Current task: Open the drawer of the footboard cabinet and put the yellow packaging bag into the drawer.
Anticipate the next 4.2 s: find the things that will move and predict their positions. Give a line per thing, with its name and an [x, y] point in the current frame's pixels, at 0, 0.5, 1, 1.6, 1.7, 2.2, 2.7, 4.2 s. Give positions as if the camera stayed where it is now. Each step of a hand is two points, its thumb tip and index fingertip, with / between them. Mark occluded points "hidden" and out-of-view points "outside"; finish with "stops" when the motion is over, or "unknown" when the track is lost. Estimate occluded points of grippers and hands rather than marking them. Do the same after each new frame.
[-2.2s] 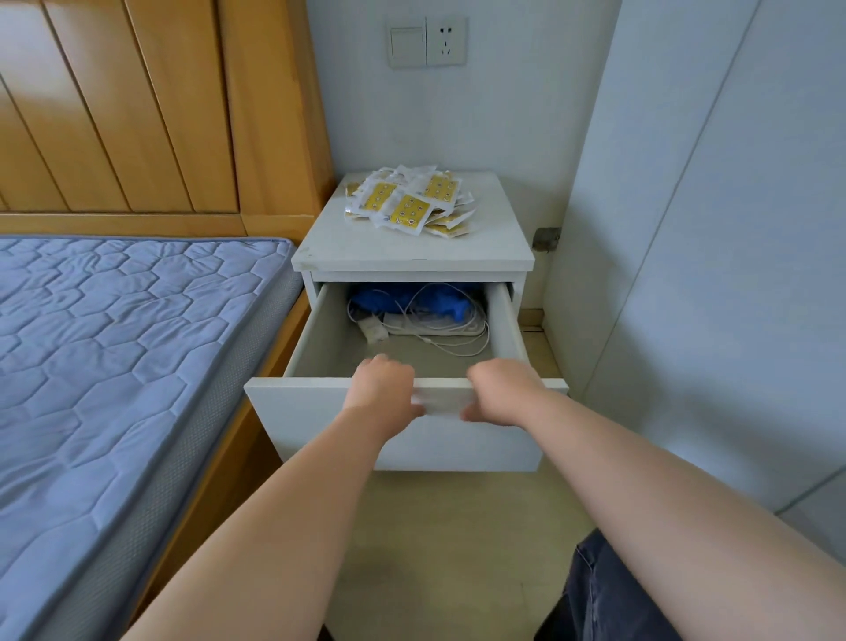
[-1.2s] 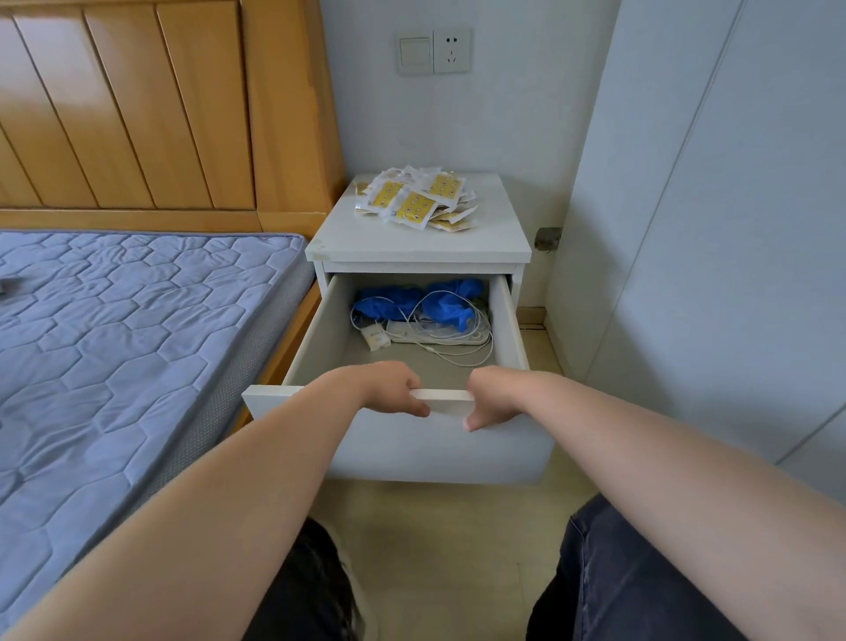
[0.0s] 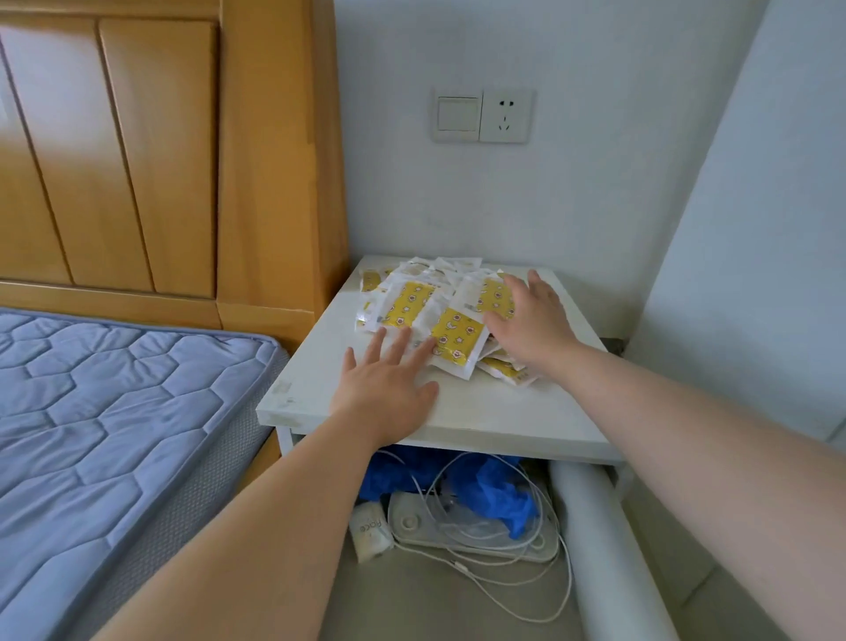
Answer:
bunch of yellow packets: [492, 296] [490, 304] [500, 310] [498, 315] [496, 311] [482, 297] [507, 262] outside
bunch of yellow packets: [453, 336] [438, 373] [434, 368] [433, 375] [434, 376] [439, 384] [440, 384] outside
left hand: [432, 374]/[433, 327] [423, 342]/[372, 300] [428, 335]/[385, 304] [452, 362]/[416, 307] [450, 357]/[418, 314] [458, 363]/[424, 334] [456, 364]/[430, 325] outside
right hand: [485, 308]/[503, 275] [500, 303]/[522, 302] [499, 326]/[524, 294] [491, 325]/[517, 292] [490, 330]/[512, 288] [480, 326]/[506, 291] [495, 270]/[510, 265] outside

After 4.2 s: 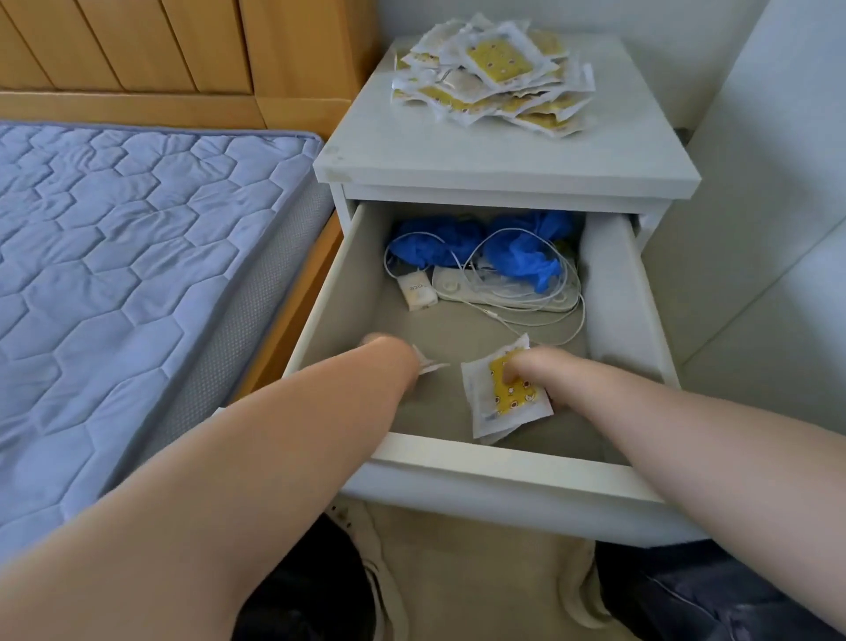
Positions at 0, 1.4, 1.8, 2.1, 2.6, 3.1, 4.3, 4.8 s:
bunch of yellow packets: [506, 387] [460, 435] [454, 434] [461, 438] [487, 422] [456, 430] [454, 424] [454, 424]
bunch of yellow packets: [426, 362] [381, 428] stops
left hand: [396, 399]/[394, 375] [400, 420]/[401, 390] [397, 409]/[404, 383] [403, 408]/[398, 389] [429, 388]/[439, 385] [408, 378]/[419, 384] [441, 276]/[453, 280] [465, 114]/[449, 80]
right hand: [505, 379]/[508, 378] [457, 435]/[448, 393] [456, 430]/[480, 402] [461, 439]/[466, 408] [495, 387]/[513, 381] [456, 399]/[468, 393] [502, 287]/[497, 293] [575, 150]/[568, 130]

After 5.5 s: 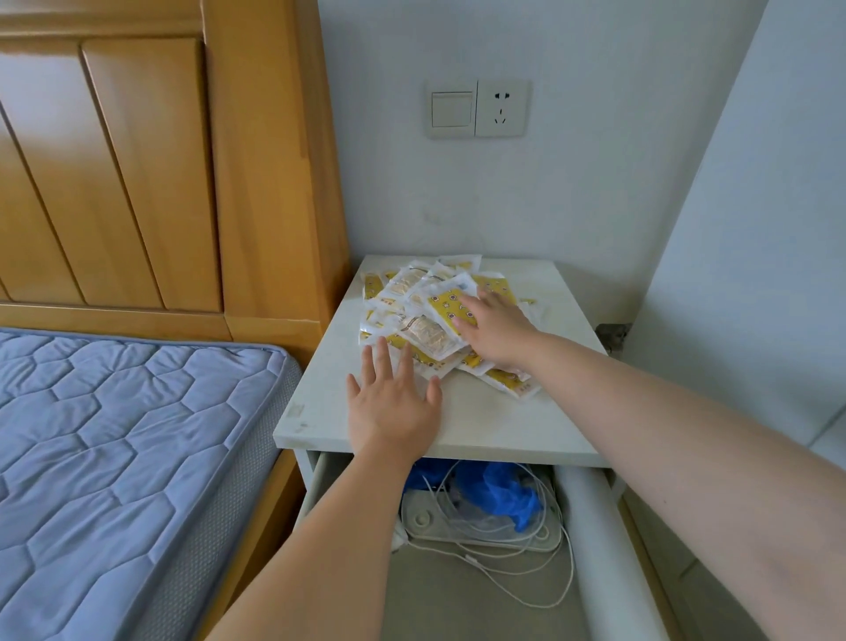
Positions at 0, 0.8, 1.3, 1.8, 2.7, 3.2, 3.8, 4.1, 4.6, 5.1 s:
bunch of yellow packets: [452, 305] [480, 295] [479, 253] [459, 330] [566, 351] [565, 356] [588, 381] [610, 468] outside outside
bunch of yellow packets: [426, 336] [426, 336] [426, 336] [426, 336] [426, 336] [434, 338] [437, 366] [466, 434] [413, 622] [408, 633]
left hand: [432, 369]/[405, 332] [448, 378]/[425, 337] [449, 376]/[419, 334] [452, 381]/[435, 340] [449, 384]/[419, 328] [437, 373]/[438, 328] [401, 392]/[420, 375] [414, 400]/[417, 437] [377, 565]/[384, 563] [374, 578]/[375, 579]
right hand: [455, 318]/[460, 294] [483, 272]/[516, 284] [500, 254]/[502, 265] [452, 327]/[482, 305] [570, 340]/[567, 348] [564, 346]/[564, 347] [569, 360]/[569, 358] [582, 426]/[574, 417] [514, 631]/[518, 622] outside

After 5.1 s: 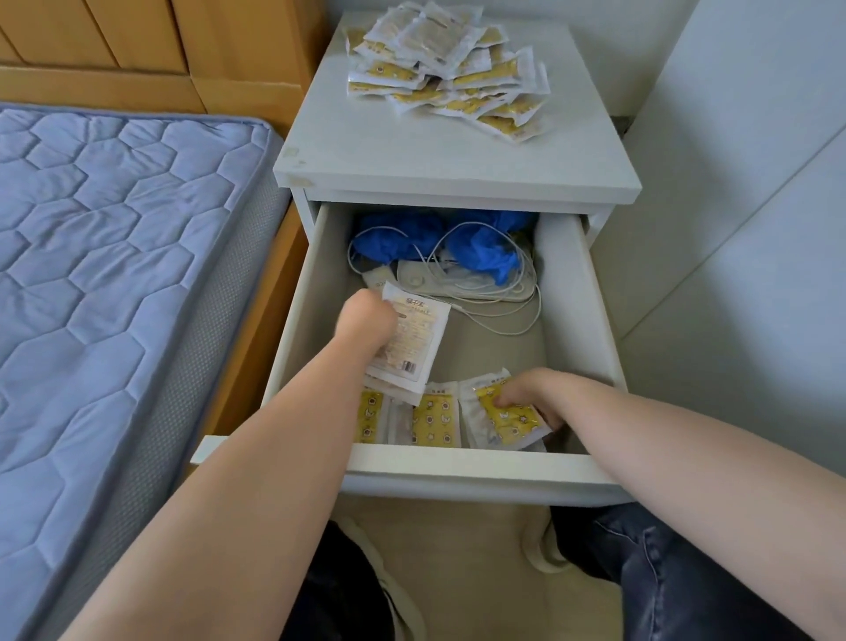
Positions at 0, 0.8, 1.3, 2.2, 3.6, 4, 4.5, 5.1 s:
bunch of yellow packets: [504, 410] [486, 413] stops
bunch of yellow packets: [407, 340] [413, 343] [445, 352] [448, 364] [522, 435] [512, 409] stops
left hand: [378, 303]/[378, 310] [393, 300]/[388, 302] [431, 310]/[429, 320] [451, 340]/[457, 326] [431, 411]/[432, 376] [454, 346]/[456, 336] [448, 178]/[466, 166] [403, 129]/[368, 83]
right hand: [499, 398]/[508, 399] [498, 380]/[526, 414] [479, 337]/[482, 341] [471, 325]/[466, 300] [487, 421]/[484, 377] [500, 362]/[496, 341] [548, 210]/[532, 193] [514, 118]/[524, 84]

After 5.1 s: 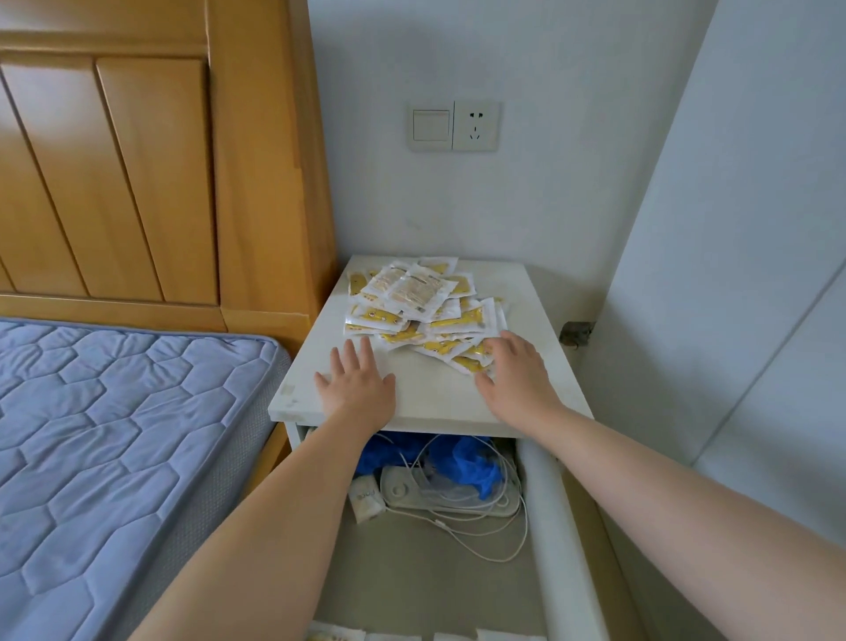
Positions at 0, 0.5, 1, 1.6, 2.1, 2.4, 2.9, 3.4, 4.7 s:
bunch of yellow packets: [461, 319] [457, 320] [425, 349] [398, 359] [388, 355] [391, 355] [394, 357] [396, 365] [393, 370]
bunch of yellow packets: [459, 286] [459, 286] [459, 286] [459, 286] [459, 286] [449, 285] [451, 282] [430, 328] [473, 336]
left hand: [386, 368]/[359, 332] [396, 367]/[376, 333] [380, 352]/[395, 376] [395, 360]/[392, 363] [377, 360]/[367, 342] [378, 358]/[343, 325] [381, 359]/[348, 326] [379, 362]/[344, 318] [376, 371]/[337, 321]
right hand: [478, 367]/[485, 337] [498, 325]/[480, 327] [467, 341]/[475, 355] [424, 381]/[421, 389] [463, 330]/[462, 313] [462, 305]/[459, 281] [483, 285]/[476, 295] [452, 338]/[453, 349] [483, 332]/[485, 317]

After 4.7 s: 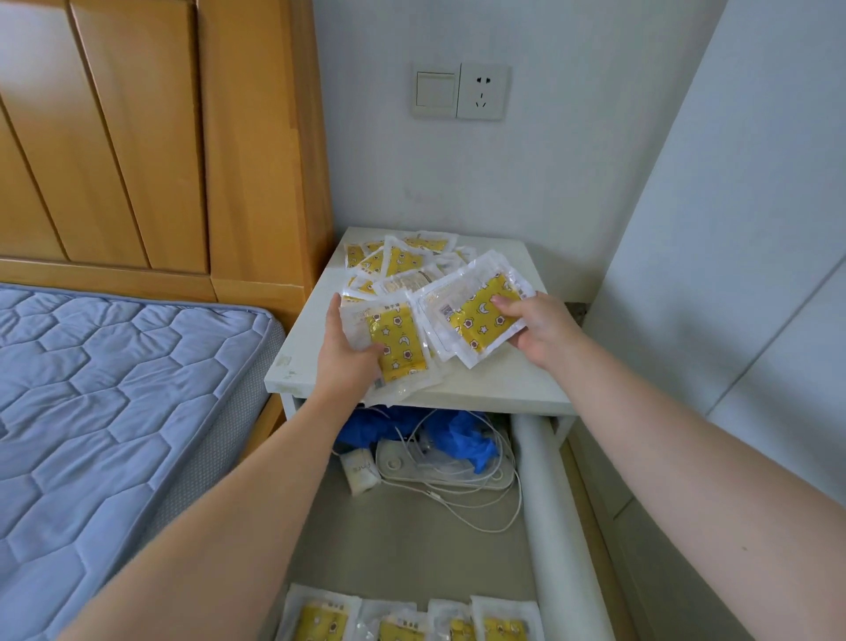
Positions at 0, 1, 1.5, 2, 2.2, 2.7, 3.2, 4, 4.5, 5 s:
bunch of yellow packets: [394, 344] [370, 471] [370, 468] [402, 503] [402, 514] [425, 577] outside outside [396, 628] [396, 628]
bunch of yellow packets: [477, 311] [393, 598] outside outside stops
left hand: [377, 344]/[337, 291] [341, 482]/[328, 406] [340, 476]/[323, 403] [386, 498]/[385, 463] [390, 518]/[397, 484] [352, 596]/[370, 540] [349, 630]/[354, 599] [343, 628]/[356, 595] [408, 518]/[411, 489] [403, 362]/[402, 337]
right hand: [488, 307]/[490, 292] [407, 580]/[403, 573] [320, 627]/[338, 595] [417, 493]/[428, 447] [417, 503]/[426, 498] [428, 558]/[427, 549] [389, 627]/[407, 600] outside/[405, 605] [454, 522]/[456, 524] [501, 376]/[505, 346]

